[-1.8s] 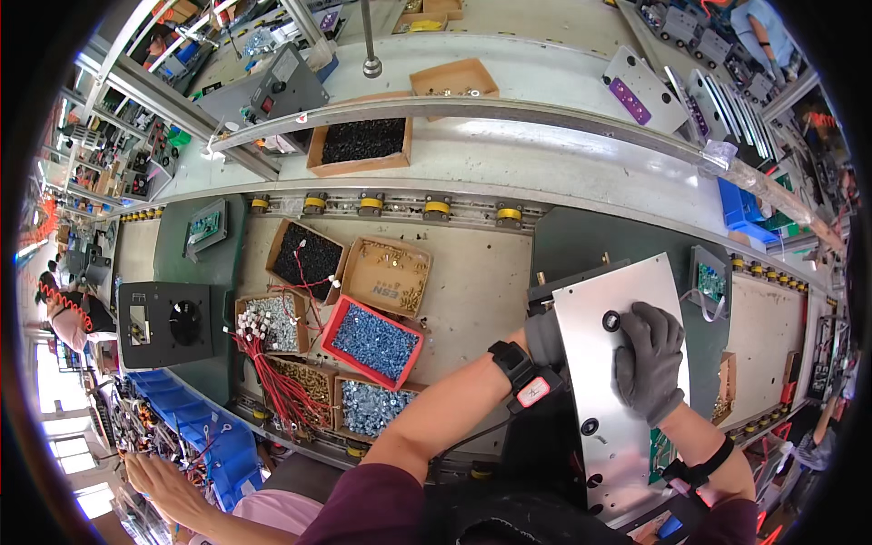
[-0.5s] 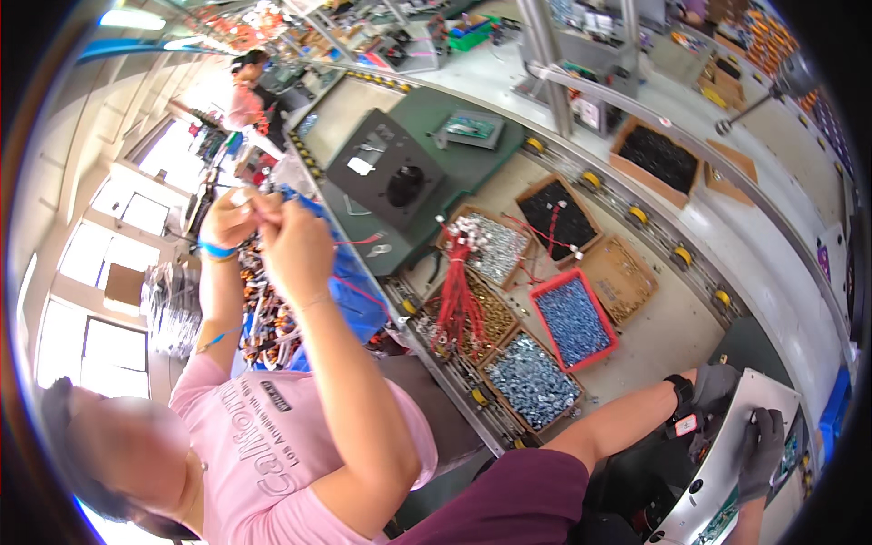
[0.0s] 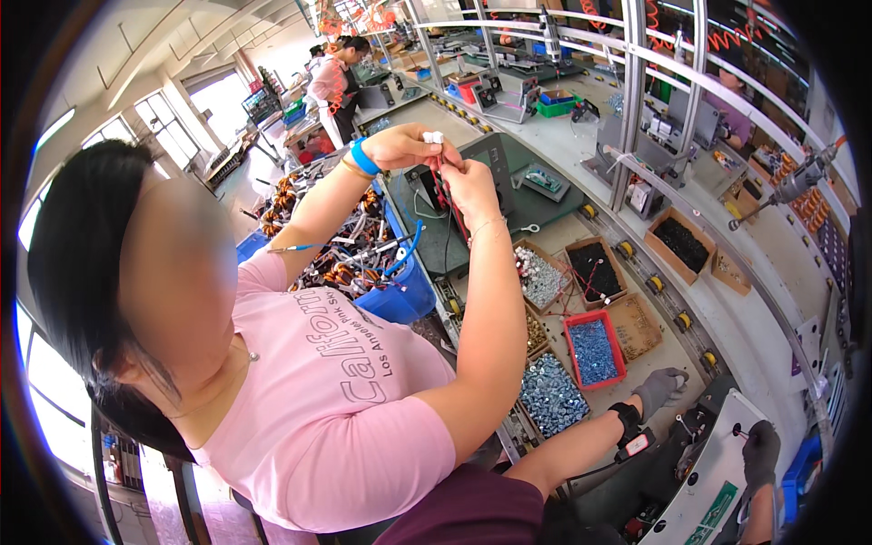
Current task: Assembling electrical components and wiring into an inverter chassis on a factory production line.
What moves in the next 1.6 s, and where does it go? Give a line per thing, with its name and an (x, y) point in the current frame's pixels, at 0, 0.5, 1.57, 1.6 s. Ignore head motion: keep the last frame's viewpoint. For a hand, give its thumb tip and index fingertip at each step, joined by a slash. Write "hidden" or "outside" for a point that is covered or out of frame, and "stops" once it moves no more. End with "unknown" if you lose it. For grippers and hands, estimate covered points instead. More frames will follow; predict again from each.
inverter chassis with silver panel: (706, 480) (718, 516) outside hidden
green work pallet: (640, 484) (650, 510) outside outside
left hand: (681, 380)/(687, 377) (587, 484)/(574, 479) (589, 512)/(586, 504) (590, 510)/(587, 502)

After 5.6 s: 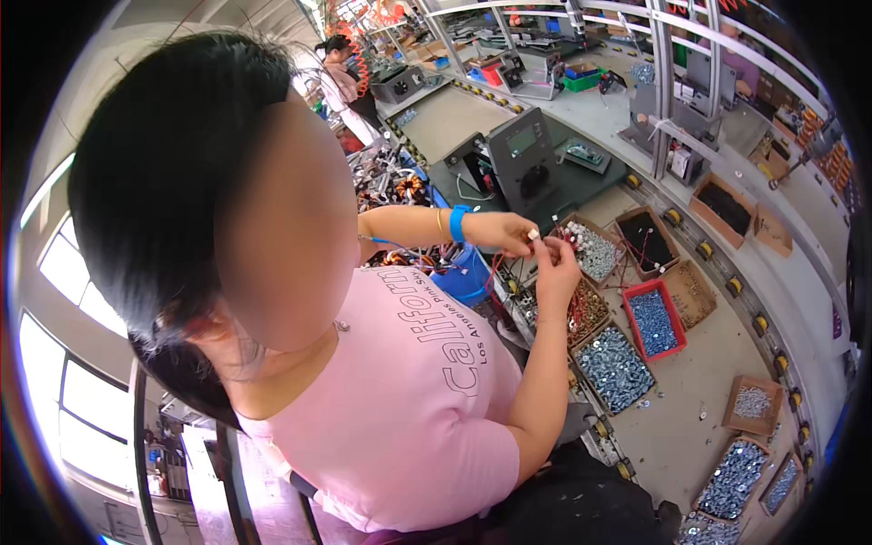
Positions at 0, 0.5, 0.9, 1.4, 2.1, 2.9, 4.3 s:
bundle of red wires with white connectors: (575, 279) (575, 279) (575, 279) (575, 279) (575, 279) (575, 279) (693, 346)
left hand: (593, 420)/(590, 416) (597, 434)/(595, 430) (593, 438)/(591, 433) (594, 431)/(590, 427) (588, 433)/(585, 428) (629, 305)/(633, 300) (678, 407)/(672, 369)
right hand: (540, 245)/(546, 241) (638, 367)/(631, 367) (661, 487)/(655, 487) (659, 497)/(655, 497) (671, 415)/(677, 395) (663, 342)/(669, 319) (753, 301)/(739, 290)

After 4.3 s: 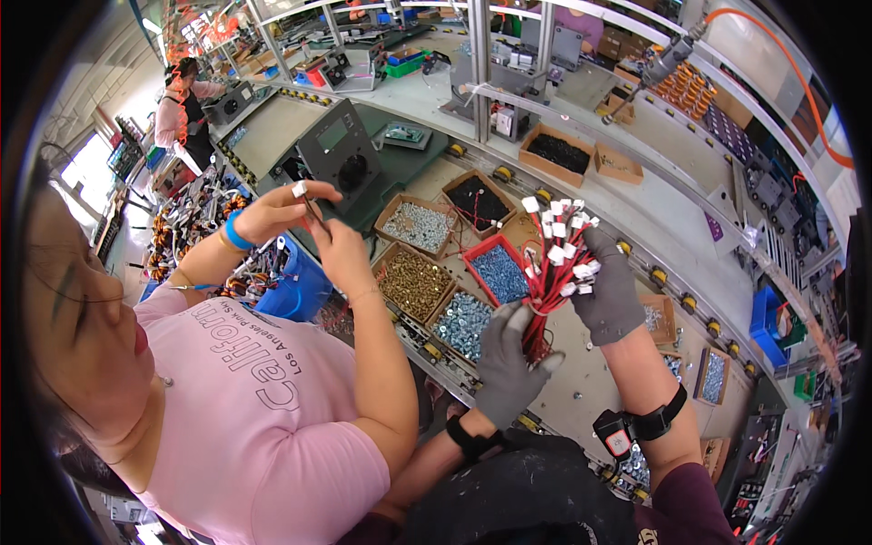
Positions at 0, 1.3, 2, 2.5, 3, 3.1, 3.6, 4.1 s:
bundle of red wires with white connectors: (548, 286) (632, 382) (636, 421) (629, 418) (633, 413) (634, 414) (622, 441) (611, 451)
small cutting blade: hidden hidden hidden (671, 460) (671, 456) (665, 459) (636, 482) (628, 488)
left hand: (545, 347)/(523, 313) (684, 431)/(677, 448) (667, 470)/(671, 444) (648, 463)/(656, 427) (644, 453)/(661, 421) (643, 455)/(662, 420) (663, 462)/(653, 451) (656, 464)/(633, 462)
right hand: (594, 225)/(576, 219) (624, 530)/(627, 526) outside (670, 474)/(652, 480) (670, 471)/(656, 472) (665, 476)/(652, 474) (637, 498)/(619, 495) (631, 506)/(611, 502)

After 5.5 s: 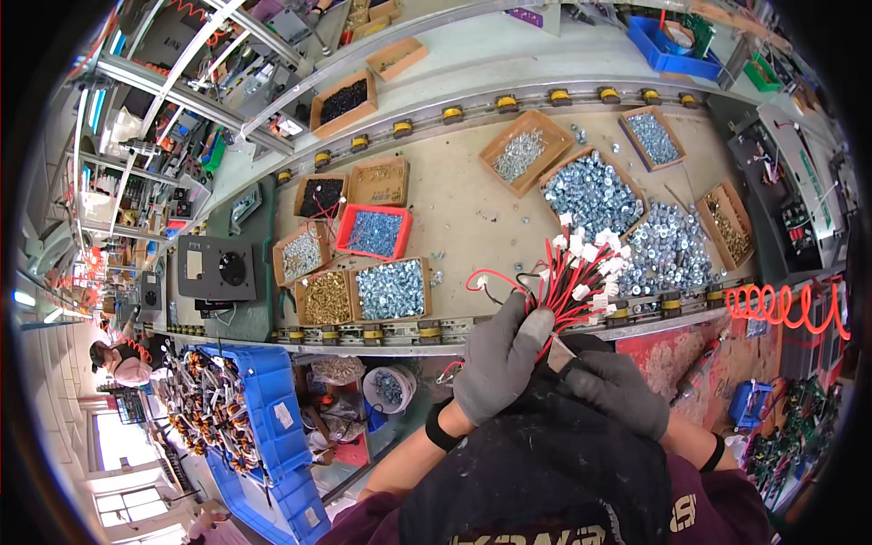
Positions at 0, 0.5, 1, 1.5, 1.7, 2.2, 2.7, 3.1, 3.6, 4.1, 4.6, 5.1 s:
dark gray inverter chassis with fan: (215, 271) (215, 271) (215, 271) (215, 271) (215, 271) (215, 271) (215, 271) (215, 271) (212, 283) (199, 285) (197, 282) (220, 272)
green work pallet: (253, 243) (253, 243) (253, 243) (253, 243) (253, 243) (253, 243) (253, 243) (253, 243) (246, 249) (236, 254) (233, 249) (249, 233)
bundle of red wires with white connectors: (559, 305) (564, 313) (526, 317) (538, 330) (535, 334) (404, 267) (280, 238) (305, 238) (305, 205) (288, 233) stops
left hand: (545, 313)/(530, 322) (561, 329)/(539, 337) (508, 314)/(501, 308) (550, 343)/(543, 316) (541, 358)/(538, 324) (372, 285)/(399, 270) (257, 248)/(254, 232) (283, 261)/(281, 248) (270, 265)/(265, 260) (245, 282)/(246, 270) (247, 281)/(246, 268) (278, 271)/(279, 261)
right hand: (573, 378)/(564, 384) (583, 385)/(577, 386) (682, 331)/(677, 312) (687, 377)/(690, 361) (693, 437)/(704, 430) (578, 287)/(575, 267) (315, 249)/(321, 239) (281, 248)/(292, 253) (274, 202)/(273, 208) (269, 229)/(280, 234) (294, 247)/(291, 241) (426, 276)/(431, 269)

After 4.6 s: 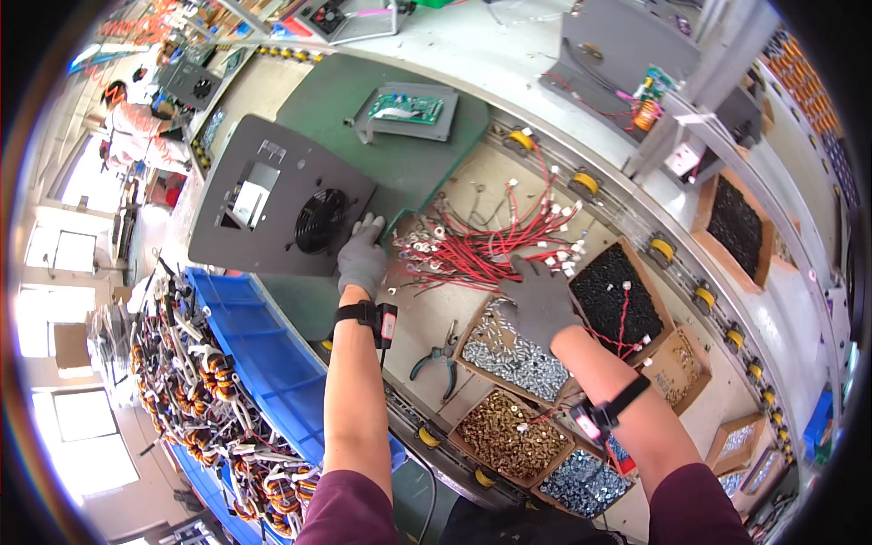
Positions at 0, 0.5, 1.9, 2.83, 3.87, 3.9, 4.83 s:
dark gray inverter chassis with fan: (279, 202) (360, 292) (620, 515) stops
green work pallet: (381, 170) (467, 224) (694, 458) stops
left hand: (371, 245)/(381, 219) (459, 316)/(464, 290) (550, 533)/(559, 515) (527, 292)/(512, 285) outside outside outside
right hand: (513, 306)/(510, 285) (624, 503)/(629, 493) (697, 494)/(700, 492) outside unknown

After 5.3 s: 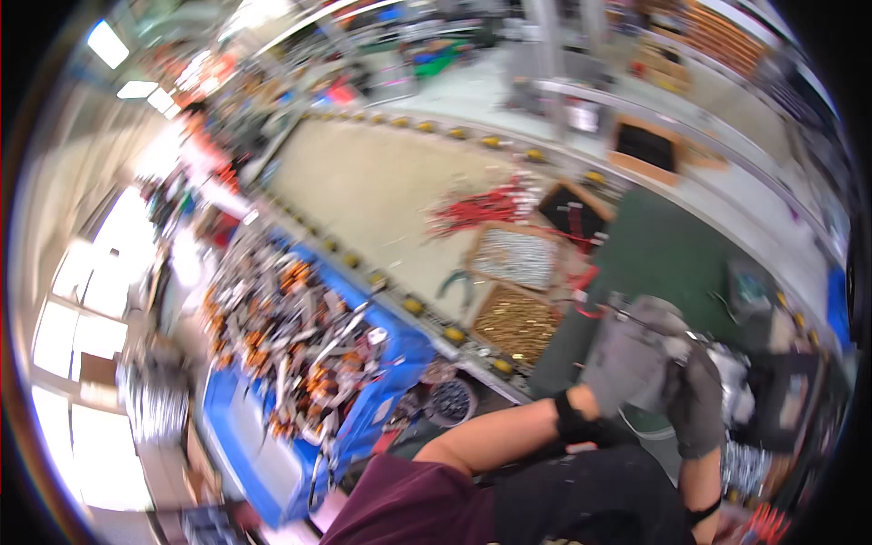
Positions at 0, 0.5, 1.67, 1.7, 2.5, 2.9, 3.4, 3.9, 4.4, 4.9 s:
single red and black wire: (599, 308) (576, 328) (576, 320) (576, 320) (421, 467) (343, 486) (249, 495) (175, 490) (382, 504) (730, 327)
silver bolt with washer: (695, 338) hidden hidden hidden hidden hidden hidden (130, 451) (398, 446) hidden
copper toroidal coil with white leads: hidden (251, 422) (188, 421) (190, 420) (246, 474) (261, 464) (214, 484) (125, 506) (240, 515) (723, 284)
blue plastic bin with white liner: (259, 450) (259, 450) (259, 450) (259, 450) (259, 450) (256, 452) (266, 444) (241, 431) (241, 431) hidden
left hand: (678, 345)/(679, 335) (414, 389)/(427, 371) (153, 389)/(149, 386) (155, 391)/(152, 389) (226, 446)/(220, 443) (302, 479)/(289, 467) (311, 506)/(310, 502) (228, 471)/(193, 439) (397, 356)/(440, 303) (669, 291)/(658, 230)
right hand: (692, 361)/(675, 344) (654, 273)/(640, 265) (640, 257)/(629, 249) (641, 257)/(629, 248) (374, 436)/(352, 421) (284, 370)/(279, 374) (228, 430)/(241, 423) (115, 439)/(123, 440) (375, 410)/(358, 405) (796, 215)/(771, 186)

